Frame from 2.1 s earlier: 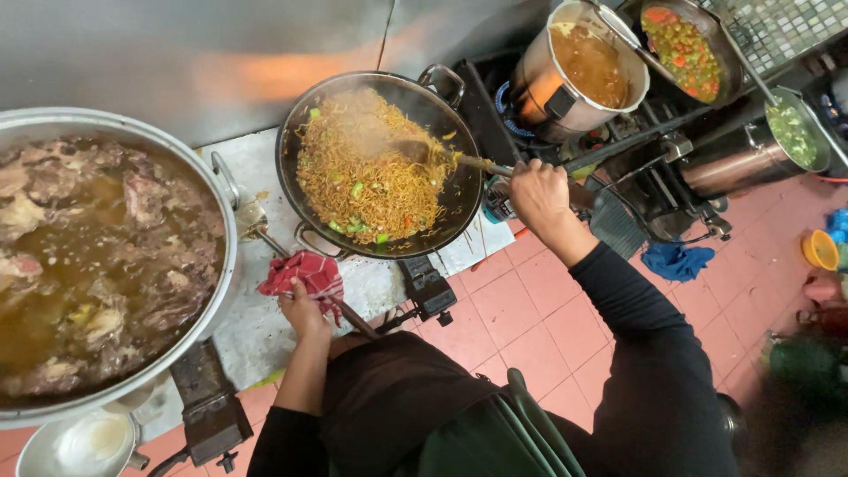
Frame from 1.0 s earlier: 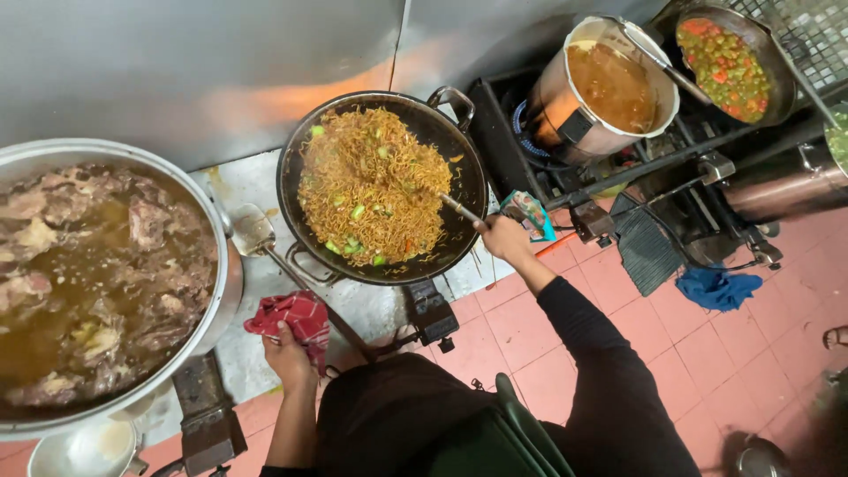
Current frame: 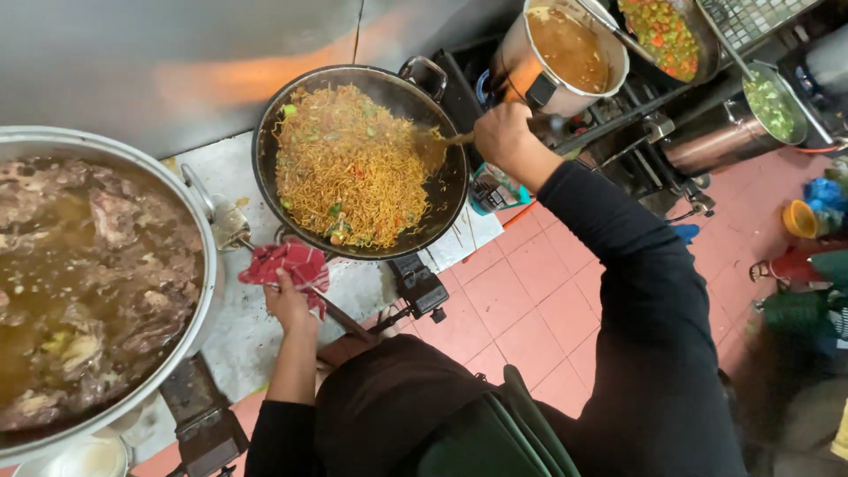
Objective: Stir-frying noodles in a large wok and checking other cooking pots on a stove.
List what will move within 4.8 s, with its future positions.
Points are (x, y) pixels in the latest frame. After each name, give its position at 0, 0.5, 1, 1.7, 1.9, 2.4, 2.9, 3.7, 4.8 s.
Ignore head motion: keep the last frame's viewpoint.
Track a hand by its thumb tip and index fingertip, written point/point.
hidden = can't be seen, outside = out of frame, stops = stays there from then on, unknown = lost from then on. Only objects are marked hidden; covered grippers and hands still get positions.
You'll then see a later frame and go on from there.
long-handled metal spatula: (464, 138) (419, 207) (432, 206) (452, 209) (456, 204) (459, 184) (450, 181) (441, 210) (376, 57)
red checked cloth: (288, 269) (306, 261) (298, 287) (300, 346) (297, 348) (308, 343) (380, 315) (394, 350) (401, 340)
left hand: (278, 267)/(274, 266) (293, 264)/(295, 263) (284, 284)/(290, 293) (290, 340)/(289, 339) (285, 355)/(289, 348) (294, 348)/(299, 342) (370, 320)/(370, 315) (383, 358)/(382, 354) (394, 353)/(394, 350)
right hand: (490, 130)/(495, 132) (428, 213)/(435, 223) (448, 216)/(450, 226) (484, 227)/(480, 213) (495, 232)/(491, 210) (498, 225)/(497, 211) (471, 225)/(479, 245) (466, 242)/(479, 261) (419, 51)/(405, 39)

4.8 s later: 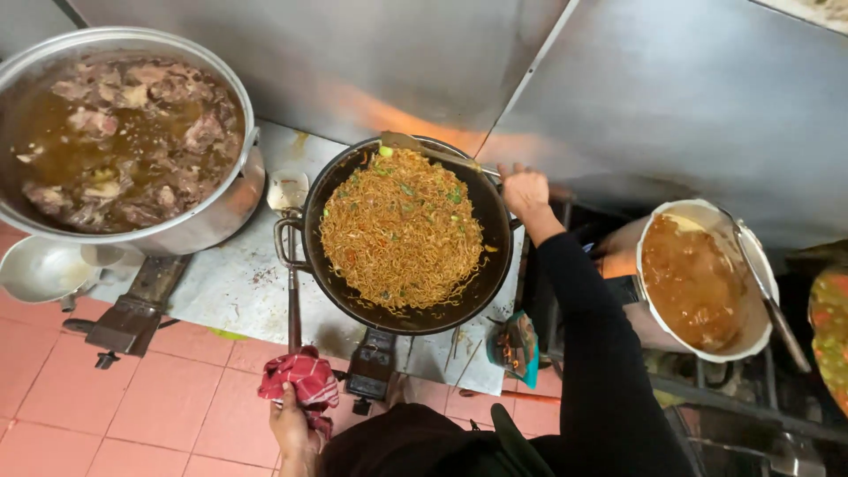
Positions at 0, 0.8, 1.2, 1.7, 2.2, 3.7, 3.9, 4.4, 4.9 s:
long-handled metal spatula: (470, 164) (520, 167) (466, 181) (496, 215) (527, 232) (469, 272) (493, 271) (514, 267) (443, 278)
red checked cloth: (301, 382) (274, 270) (274, 263) (279, 261) (289, 256) (240, 313) (248, 288) (288, 254) (291, 263)
black wok of noodles: (407, 235) (399, 234) (396, 231) (401, 228) (396, 236) (383, 242) (383, 242) (390, 225) (404, 231)
left hand: (284, 385)/(289, 384) (263, 268)/(264, 266) (264, 265)/(267, 265) (267, 259)/(270, 263) (277, 250)/(278, 246) (226, 313)/(217, 310) (236, 284)/(234, 280) (282, 249)/(281, 245) (283, 257)/(286, 255)
right hand: (508, 180)/(504, 165) (546, 171)/(542, 162) (469, 184)/(477, 183) (531, 221)/(526, 209) (557, 241)/(558, 229) (513, 313)/(512, 289) (529, 307)/(531, 284) (517, 272)/(558, 280) (448, 287)/(449, 290)

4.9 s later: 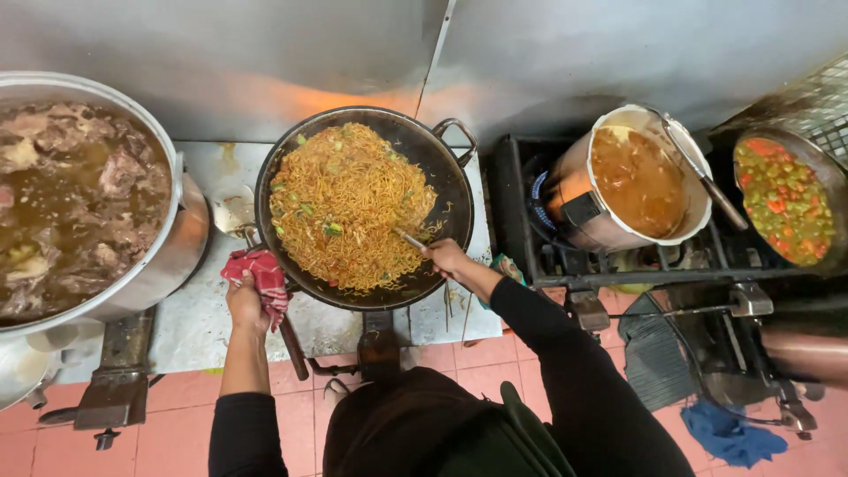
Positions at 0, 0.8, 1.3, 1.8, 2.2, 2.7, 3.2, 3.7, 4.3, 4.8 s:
long-handled metal spatula: (416, 242) (442, 244) (466, 252) (469, 218) (414, 246) (440, 263) (430, 270) (453, 240) (405, 265) (463, 202)
red checked cloth: (257, 276) (231, 317) (231, 328) (261, 287) (275, 285) (251, 315) (244, 349) (234, 369) (257, 348) (279, 296)
black wok of noodles: (364, 208) (355, 233) (355, 233) (342, 212) (361, 208) (368, 212) stops
left hand: (246, 272)/(248, 269) (212, 316)/(213, 313) (213, 326)/(209, 326) (243, 281)/(240, 283) (256, 278)/(260, 279) (235, 321)/(224, 325) (227, 355)/(222, 352) (217, 367)/(204, 374) (240, 352)/(246, 350) (262, 300)/(269, 298)
right hand: (423, 250)/(426, 252) (482, 281)/(486, 263) (510, 273)/(507, 252) (494, 199)/(508, 192) (424, 254)/(429, 259) (452, 276)/(454, 275) (475, 297)/(473, 276) (491, 285)/(493, 265) (424, 314)/(425, 335) (496, 245)/(509, 239)

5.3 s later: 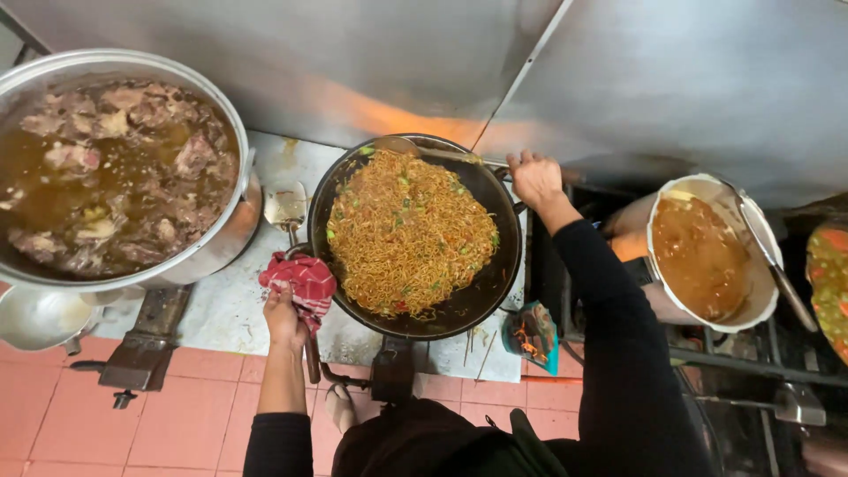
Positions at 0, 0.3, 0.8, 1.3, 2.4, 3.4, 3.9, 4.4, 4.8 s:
long-handled metal spatula: (464, 158) (423, 168) (545, 209) (493, 244) (507, 276) (465, 265) (500, 285) (495, 311) (513, 282)
red checked cloth: (299, 281) (293, 280) (304, 282) (303, 286) (263, 356) (310, 293) (276, 336) (265, 342) (265, 336)
black wok of noodles: (415, 236) (409, 234) (412, 234) (410, 236) (395, 265) (414, 233) stops
left hand: (282, 285)/(281, 280) (274, 281)/(276, 277) (285, 281)/(288, 282) (288, 286)/(290, 289) (246, 360)/(237, 355) (294, 291)/(289, 290) (256, 334)/(241, 338) (244, 338)/(234, 340) (246, 331)/(235, 333)
right hand: (511, 171)/(511, 161) (450, 164)/(449, 156) (572, 207)/(577, 204) (508, 254)/(513, 256) (542, 296)/(545, 282) (473, 278)/(473, 280) (517, 311)/(518, 306) (523, 341)/(526, 316) (531, 295)/(534, 281)

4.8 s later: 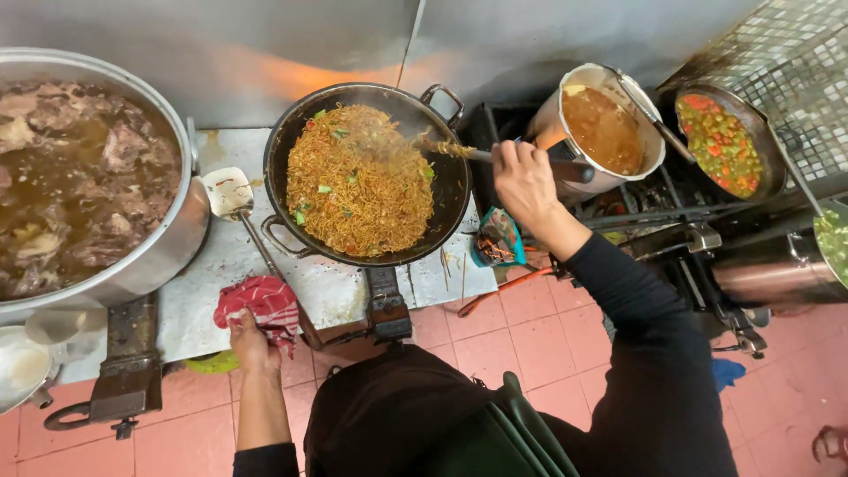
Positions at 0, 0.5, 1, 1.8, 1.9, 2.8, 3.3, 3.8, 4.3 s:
long-handled metal spatula: (477, 155) (477, 168) (416, 210) (448, 216) (452, 209) (438, 228) (458, 194) (437, 176) (434, 219)
red checked cloth: (260, 305) (290, 241) (304, 258) (277, 322) (274, 326) (268, 354) (343, 333) (353, 354) (346, 366)
left hand: (241, 301)/(227, 312) (272, 245)/(271, 242) (285, 257)/(282, 255) (260, 327)/(254, 328) (257, 330)/(252, 332) (250, 362)/(254, 360) (328, 342)/(332, 338) (337, 360)/(334, 363) (334, 377)/(337, 372)
right hand: (495, 160)/(494, 148) (495, 144)/(508, 143) (426, 211)/(429, 217) (464, 229)/(463, 225) (470, 224)/(470, 218) (486, 246)/(472, 228) (516, 218)/(502, 194) (490, 194)/(475, 178) (477, 247)/(469, 224)

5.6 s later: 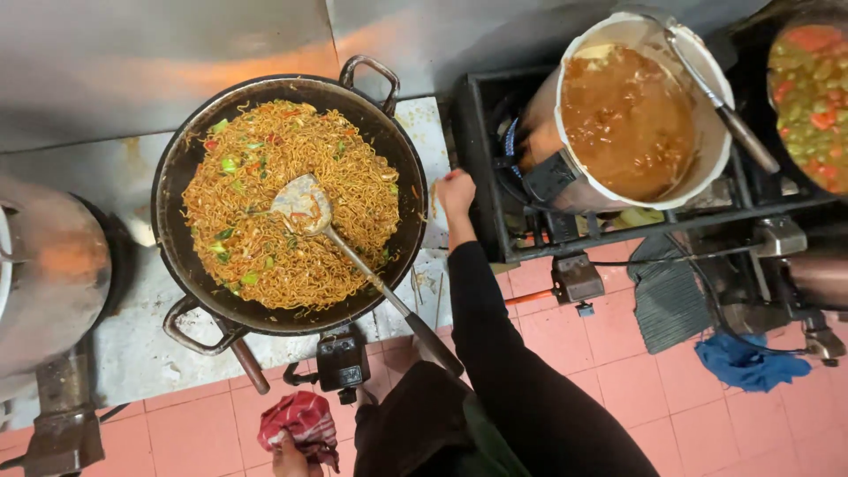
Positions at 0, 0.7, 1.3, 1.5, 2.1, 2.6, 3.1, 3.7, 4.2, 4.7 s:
long-handled metal spatula: (371, 277) (378, 243) (365, 257) (367, 255) (455, 348) (453, 264) (438, 181) (399, 206) (354, 225) (366, 216)
red checked cloth: hidden (272, 402) (235, 418) (239, 428) (249, 418) (264, 406) (271, 393) (263, 412) (231, 435) (226, 442)
right hand: (444, 182)/(445, 181) (406, 311)/(423, 273) (375, 360)/(368, 388) (374, 371)/(374, 387) (458, 443)/(459, 444) (460, 317)/(464, 293) (440, 238)/(451, 209) (443, 292)/(422, 262) (344, 317)/(349, 312) (367, 282)/(382, 257)

